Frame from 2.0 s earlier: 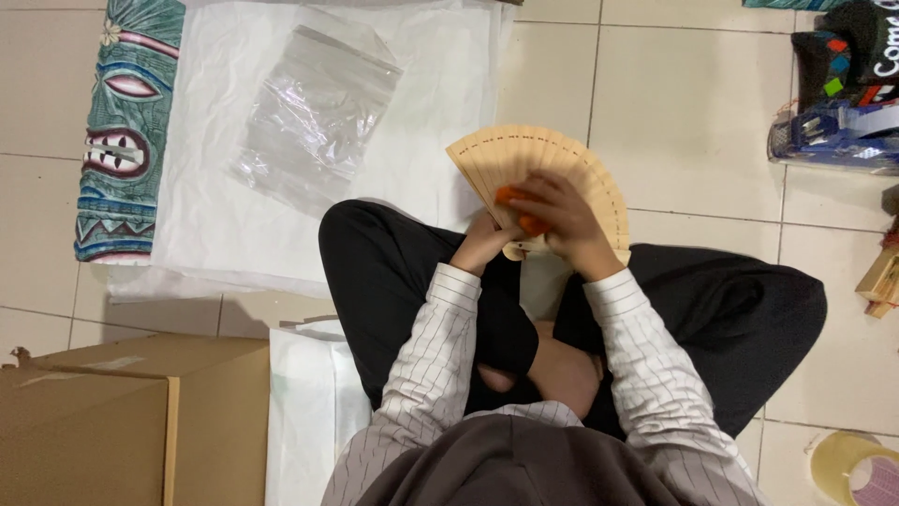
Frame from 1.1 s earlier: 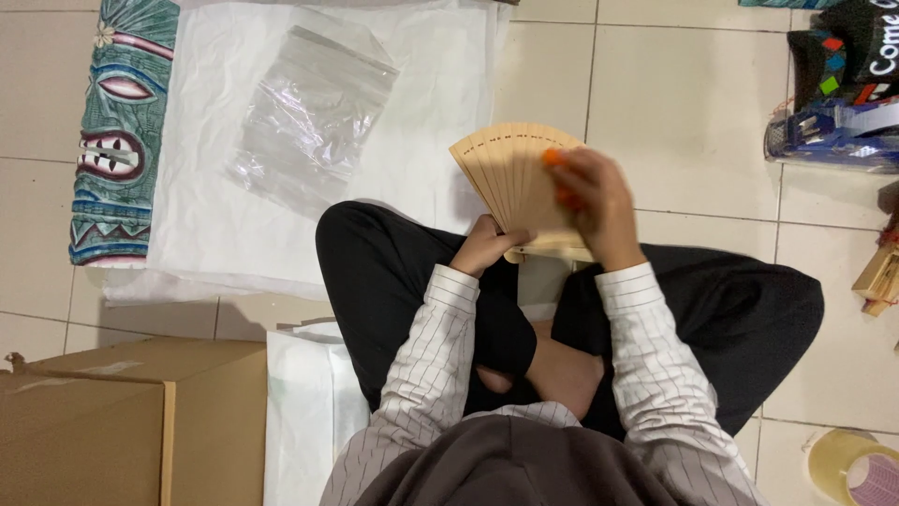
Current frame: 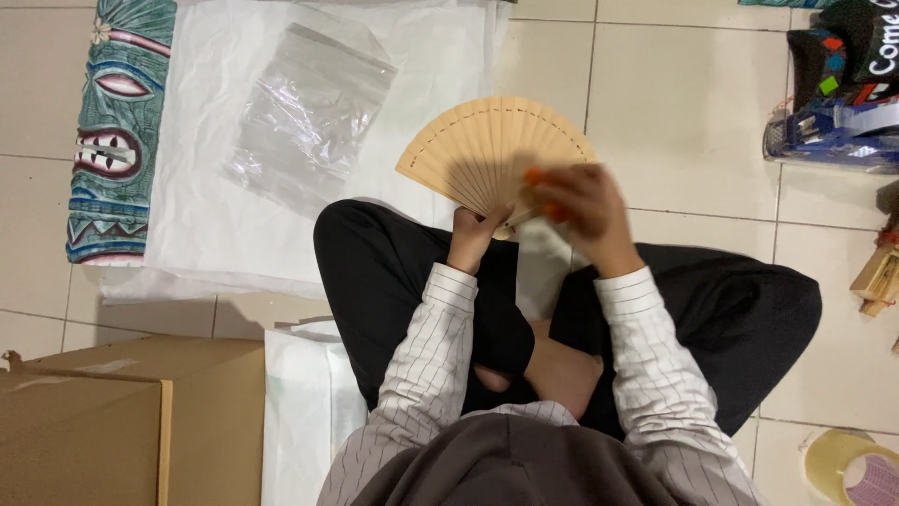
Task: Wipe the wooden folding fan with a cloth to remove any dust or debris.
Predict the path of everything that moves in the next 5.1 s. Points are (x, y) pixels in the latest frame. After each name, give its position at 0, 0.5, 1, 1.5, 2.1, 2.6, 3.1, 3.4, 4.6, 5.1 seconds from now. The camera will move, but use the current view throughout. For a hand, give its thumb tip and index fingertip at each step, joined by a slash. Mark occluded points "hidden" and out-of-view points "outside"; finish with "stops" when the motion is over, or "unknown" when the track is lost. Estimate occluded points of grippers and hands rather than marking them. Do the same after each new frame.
wooden folding fan: (499, 159) (500, 156) (488, 149) (489, 151) (503, 155) (501, 154) (509, 159) (517, 167) (572, 192) (534, 196)
orange cloth: (546, 194) (559, 181) (527, 204) (608, 161) (630, 164) (612, 165) (532, 200) (633, 161) hidden (619, 194)
left hand: (511, 206)/(503, 196) (512, 202)/(503, 191) (503, 195)/(493, 183) (502, 199)/(489, 186) (513, 203)/(496, 187) (514, 203)/(494, 185) (525, 206)/(511, 196) (526, 214)/(511, 194) (474, 185)/(470, 162) (501, 191)/(493, 190)
right hand: (539, 197)/(525, 192) (582, 191)/(553, 171) (549, 245)/(518, 197) (623, 177)/(602, 154) (646, 178)/(622, 158) (626, 180)/(608, 152) (555, 258)/(533, 183) (648, 180)/(636, 140) (668, 175)/(588, 135) (636, 167)/(627, 170)

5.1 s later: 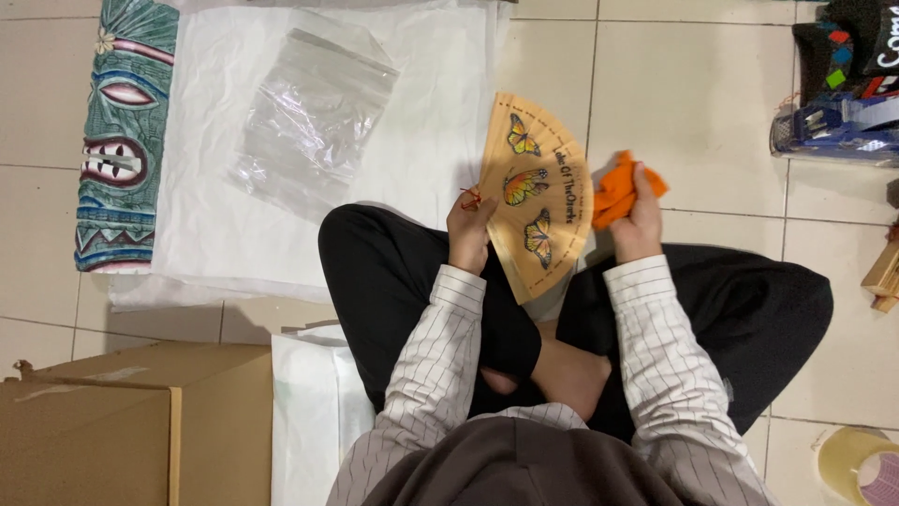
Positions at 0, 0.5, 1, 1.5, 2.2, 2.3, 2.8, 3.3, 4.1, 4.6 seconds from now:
wooden folding fan: (534, 194) (550, 178) (557, 184) (553, 185) (560, 186) (561, 186) (563, 185) (567, 177) stops
orange cloth: (620, 190) (639, 174) (597, 154) (564, 175) (620, 164) (620, 164) (624, 164) (665, 184) stops
left hand: (501, 190)/(492, 188) (524, 182)/(511, 164) (513, 183)/(509, 167) (512, 186)/(510, 170) (538, 201)/(547, 183) (541, 199)/(549, 186) (558, 198)/(544, 164) (534, 171)/(533, 152) (544, 177)/(544, 154) (541, 181)/(542, 154)
right hand: (636, 162)/(627, 166) (648, 154)/(654, 155) (592, 158)/(594, 139) (569, 192)/(559, 167) (622, 187)/(628, 154) (621, 189)/(627, 157) (623, 191)/(633, 155) (520, 247)/(553, 202) (512, 269)/(537, 224) (510, 282)/(523, 241)

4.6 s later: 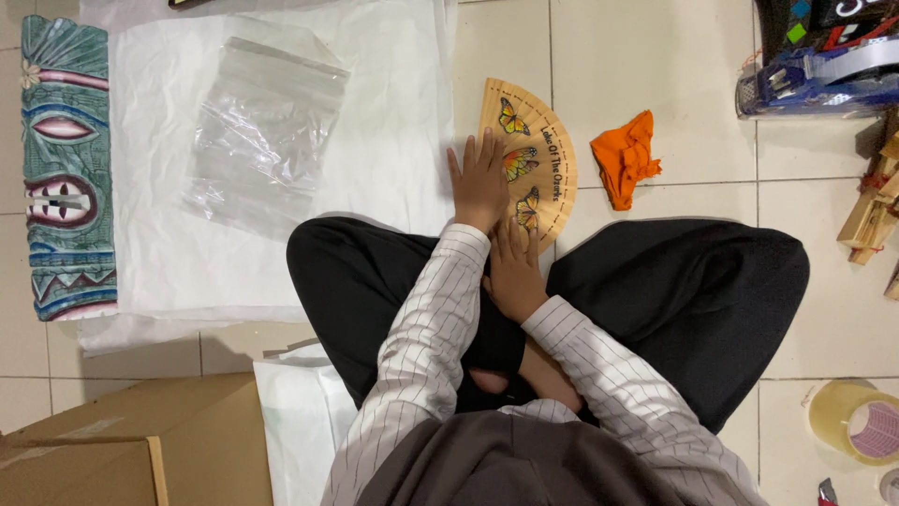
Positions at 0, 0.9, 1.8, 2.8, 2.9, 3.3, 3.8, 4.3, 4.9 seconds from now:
wooden folding fan: (528, 162) (514, 142) (511, 145) (526, 140) stops
orange cloth: (625, 159) (625, 159) (622, 138) (597, 179) (593, 178) (597, 179) (576, 159) (556, 164) (599, 157)
left hand: (502, 170)/(499, 141) (484, 160)/(472, 138) (486, 179)/(488, 157) (502, 181)/(496, 164) (500, 182)/(500, 165) (503, 185)/(505, 174) stops
right hand: (482, 275)/(490, 232) (492, 249)/(516, 205) (589, 161)/(591, 138) (598, 176)/(588, 154) (598, 177)/(586, 155) (602, 178)/(587, 157) (576, 169)/(583, 133) (561, 199)/(550, 182) (605, 191)/(591, 172)

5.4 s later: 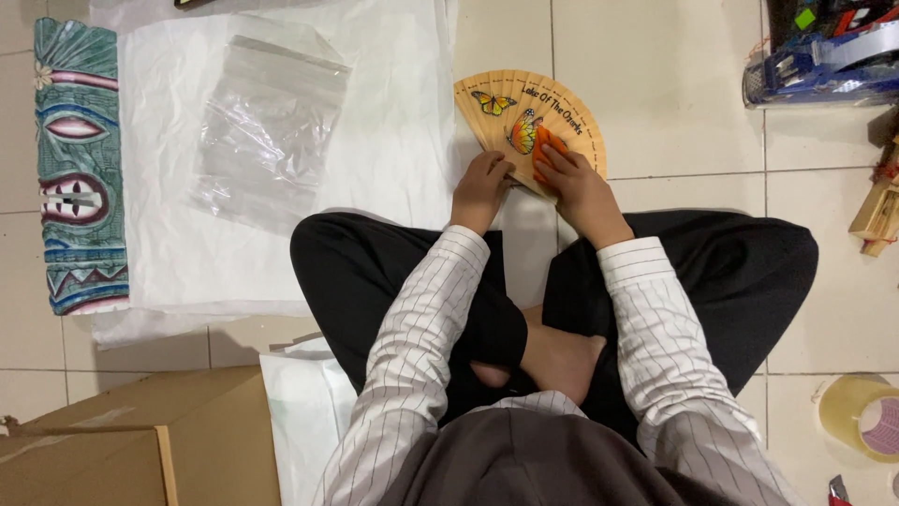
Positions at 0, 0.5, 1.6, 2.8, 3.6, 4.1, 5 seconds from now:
orange cloth: (546, 153) (616, 149) (577, 202) (628, 161) (568, 141) (591, 175) (583, 160)
left hand: (508, 178)/(509, 170) (509, 179)/(510, 171) (507, 178)/(509, 170) (506, 178)/(509, 170) (503, 179)/(509, 169) (508, 178)/(513, 169) (513, 178)/(506, 151)
right hand: (561, 190)/(534, 160) (612, 180)/(615, 144) (593, 218)/(572, 202) (638, 181)/(630, 162) (590, 172)/(570, 140) (611, 200)/(594, 183) (594, 190)/(575, 161)

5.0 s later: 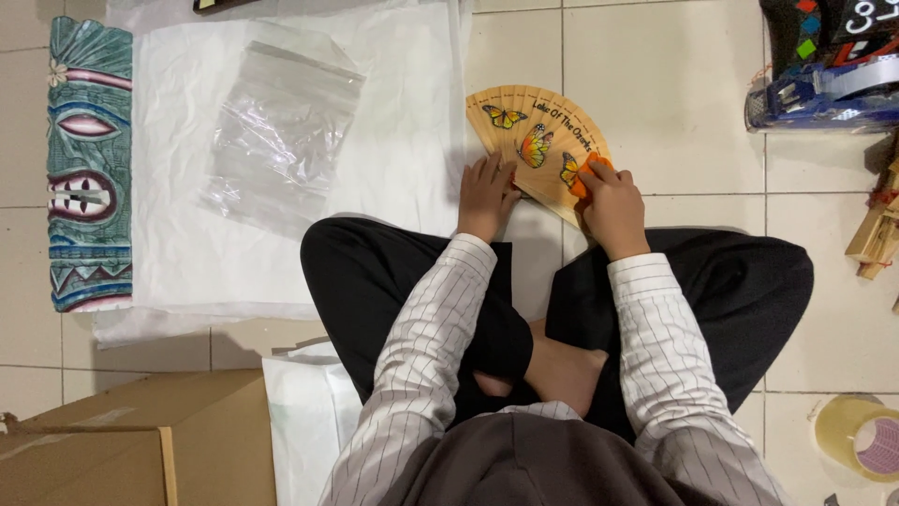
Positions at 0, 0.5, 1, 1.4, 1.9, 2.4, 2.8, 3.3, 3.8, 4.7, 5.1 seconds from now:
orange cloth: (589, 174) (588, 185) (589, 185) (589, 183) (586, 185) (585, 188) (586, 187) (584, 187) (597, 160) (557, 156) (542, 153)
left hand: (518, 190)/(513, 163) (518, 190)/(506, 160) (518, 188)/(502, 160) (508, 165)/(491, 150) (480, 113)/(465, 96) (471, 96)/(462, 84) (472, 101)/(456, 98) (470, 109)/(460, 98) (520, 202)/(518, 185) (510, 211)/(507, 179) (519, 202)/(513, 177)
right hand: (599, 204)/(581, 175) (599, 210)/(585, 188) (600, 209)/(584, 189) (600, 208)/(585, 190) (591, 209)/(580, 193) (592, 206)/(579, 195) (593, 206)/(579, 193) (591, 206)/(578, 193) (618, 181)/(597, 149) (566, 182)/(553, 157) (555, 174)/(538, 152)

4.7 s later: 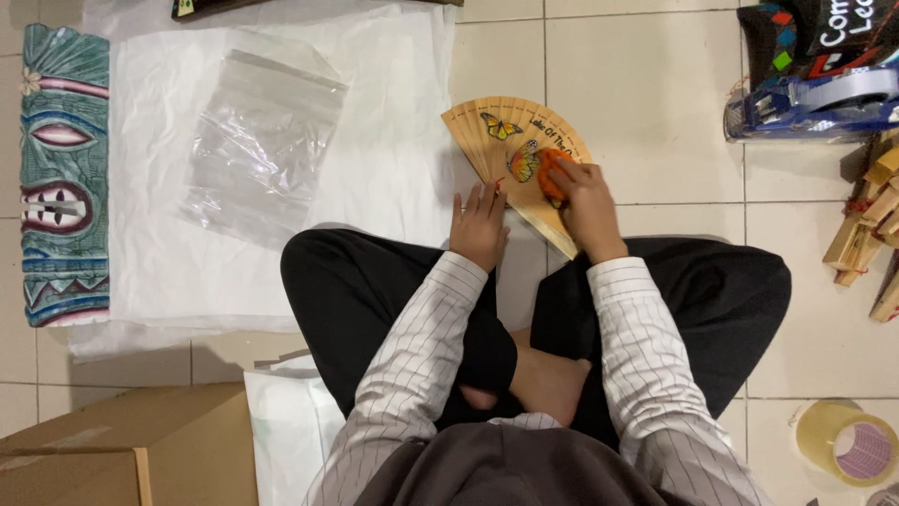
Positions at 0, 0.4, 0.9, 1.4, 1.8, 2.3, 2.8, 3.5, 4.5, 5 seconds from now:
wooden folding fan: (527, 163) (529, 166) (531, 167) (532, 166) (538, 165) (541, 169) (541, 171) (533, 166) (554, 178) (547, 168)
orange cloth: (553, 173) (539, 170) (539, 176) (541, 173) (537, 179) (588, 165) (589, 163) (571, 163) (675, 159) (613, 148)
left hand: (507, 227)/(503, 195) (516, 217)/(509, 193) (518, 220)/(514, 190) (520, 221)/(513, 188) (522, 217)/(516, 187) (520, 213)/(518, 191) (524, 212)/(518, 191) (516, 204)/(514, 183) (533, 210)/(530, 191) (549, 201)/(538, 175)
right hand: (563, 199)/(549, 174) (552, 192)/(535, 170) (543, 191)/(538, 179) (544, 193)/(536, 178) (547, 203)/(532, 186) (595, 200)/(582, 171) (598, 195)/(583, 162) (580, 193)/(567, 164) (685, 177)/(677, 140) (634, 179)/(616, 141)

